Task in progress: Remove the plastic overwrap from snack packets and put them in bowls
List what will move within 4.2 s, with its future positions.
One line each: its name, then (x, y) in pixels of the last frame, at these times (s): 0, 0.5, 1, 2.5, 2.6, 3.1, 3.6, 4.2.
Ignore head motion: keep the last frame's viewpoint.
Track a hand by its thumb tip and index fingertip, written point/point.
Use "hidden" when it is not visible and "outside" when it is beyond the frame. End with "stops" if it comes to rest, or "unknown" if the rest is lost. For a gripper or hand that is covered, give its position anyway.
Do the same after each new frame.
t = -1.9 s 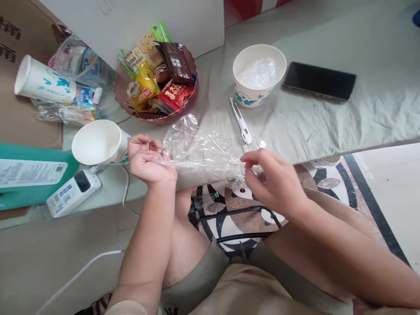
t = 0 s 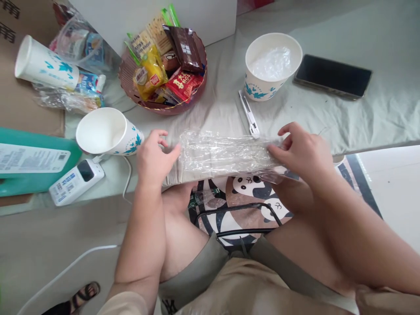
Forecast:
clear plastic wrap: (226, 155) (237, 152) (237, 201) (237, 159) (234, 159) (234, 149) (246, 156) (232, 163)
left hand: (180, 146)/(172, 140) (228, 171)/(239, 159) (215, 166)/(234, 158) (225, 149)/(219, 142) (226, 152)/(216, 135) (213, 141)/(203, 122) (233, 166)/(238, 143) (232, 158)/(228, 151)
right hand: (272, 146)/(280, 140) (283, 133)/(287, 128) (258, 165)/(252, 142) (256, 142)/(263, 132) (251, 149)/(259, 125) (249, 149)/(254, 120) (254, 148)/(257, 115) (248, 165)/(245, 161)

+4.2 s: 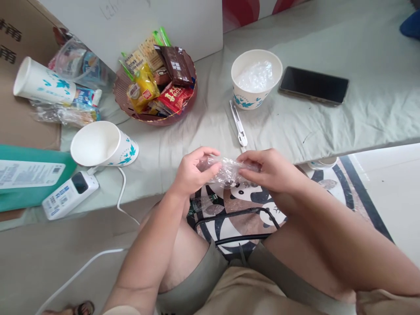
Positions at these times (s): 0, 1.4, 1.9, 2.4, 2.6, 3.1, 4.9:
clear plastic wrap: (223, 170) (259, 79) (258, 82) (257, 86) (257, 86) (257, 86) hidden
left hand: (222, 165)/(219, 158) (247, 77)/(251, 71) (245, 94)/(252, 93) (259, 65)/(271, 58) (163, 96)/(161, 98) (162, 117)/(170, 119) unknown
right hand: (238, 171)/(236, 167) (254, 123)/(250, 130) (253, 123)/(251, 130) (249, 125)/(248, 133) (244, 129)/(244, 135) (217, 138)/(218, 142) (90, 123)/(64, 102)

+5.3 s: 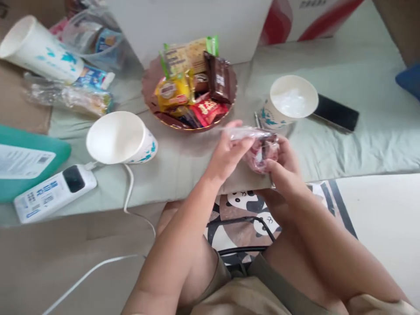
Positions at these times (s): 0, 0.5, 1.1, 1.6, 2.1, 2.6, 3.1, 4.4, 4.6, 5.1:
clear plastic wrap: (257, 149) (274, 147) (241, 138) (244, 133) (240, 130) (237, 130) (245, 151) (267, 154) (271, 155) (263, 153)
white utility knife: (257, 121) (259, 129) (261, 136) (272, 137) (253, 149) (300, 153) (279, 136) stops
red snack packet: (261, 155) (270, 152) (240, 138) (242, 133) (238, 131) (235, 132) (244, 152) (259, 154) (261, 156) (263, 161)
left hand: (254, 136)/(247, 126) (265, 149)/(273, 137) (246, 147)/(240, 137) (248, 140)/(229, 121) (241, 137)/(222, 120) (234, 136)/(216, 124) (236, 145)/(224, 143) (238, 164)/(241, 157) (243, 163)/(238, 169) (248, 130)/(224, 151)
right hand: (261, 160)/(262, 144) (280, 146)/(278, 150) (264, 152)/(264, 143) (272, 162)/(269, 138) (265, 173)/(249, 152) (306, 170)/(291, 157) (287, 154)/(274, 142) (285, 161)/(281, 154) (295, 150)/(288, 150) (268, 169)/(269, 150)

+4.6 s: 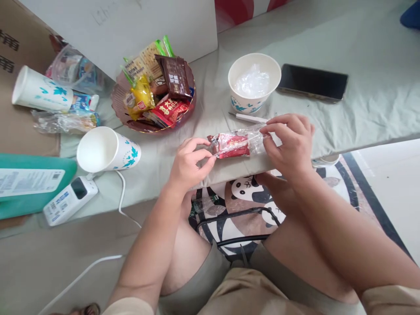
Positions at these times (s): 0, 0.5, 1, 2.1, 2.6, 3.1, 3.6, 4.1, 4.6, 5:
clear plastic wrap: (241, 143) (217, 144) (216, 126) (152, 141) (137, 143) (203, 150) (193, 159) (202, 149) (166, 159) (168, 158)
red snack packet: (232, 145) (232, 150) (235, 137) (206, 157) (231, 140) (97, 91) (129, 125) (134, 113) stops
brown snack packet: hidden (222, 148) (232, 148) (230, 159) (259, 143) (124, 62) (126, 104) (126, 38) (153, 71) (153, 71)
left hand: (213, 156)/(211, 162) (185, 125)/(180, 148) (146, 111)/(182, 140) (38, 156)/(78, 174) (76, 148)/(101, 168) (196, 157)/(183, 170) (197, 161)/(183, 173) (198, 160)/(185, 173) (154, 155)/(156, 171) (96, 132)/(120, 162)
right hand: (267, 133)/(260, 134) (236, 157)/(237, 139) (224, 150)/(240, 126) (214, 166)/(228, 155) (235, 144)/(256, 133) (94, 100)/(58, 61) (120, 121)/(108, 118) (112, 71)/(114, 68) unknown

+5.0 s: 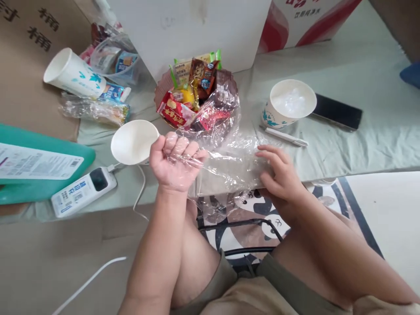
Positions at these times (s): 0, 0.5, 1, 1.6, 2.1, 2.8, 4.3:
clear plastic wrap: (220, 157) (241, 187) (277, 123) (291, 130) (294, 134) (297, 138) (286, 156)
left hand: (170, 124)/(170, 155) (164, 145)/(187, 169) (247, 149)/(252, 151) (233, 164)/(232, 164) (249, 168)/(237, 160) (235, 168)/(229, 165) (262, 162)/(257, 151)
right hand: (264, 172)/(254, 159) (261, 182)/(247, 159) (323, 128)/(313, 124) (336, 129)/(322, 123) (342, 126)/(334, 131) (346, 126)/(341, 133) (304, 138)/(306, 141)

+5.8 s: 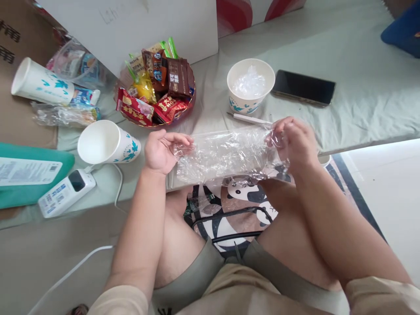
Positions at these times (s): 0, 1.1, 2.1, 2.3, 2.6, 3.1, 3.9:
clear plastic wrap: (230, 155) (228, 142) (230, 157) (223, 155) (222, 148) (221, 150) (231, 142)
left hand: (175, 131)/(184, 143) (174, 133)/(211, 129) (198, 137)/(209, 153) (209, 148)/(207, 135) (217, 150)/(216, 146) (192, 136)/(197, 148) (232, 145)/(231, 141)
right hand: (279, 127)/(277, 131) (234, 147)/(243, 151) (250, 133)/(248, 125) (234, 146)/(244, 117) (231, 149)/(233, 144) (248, 133)/(242, 149) (234, 147)/(239, 138)

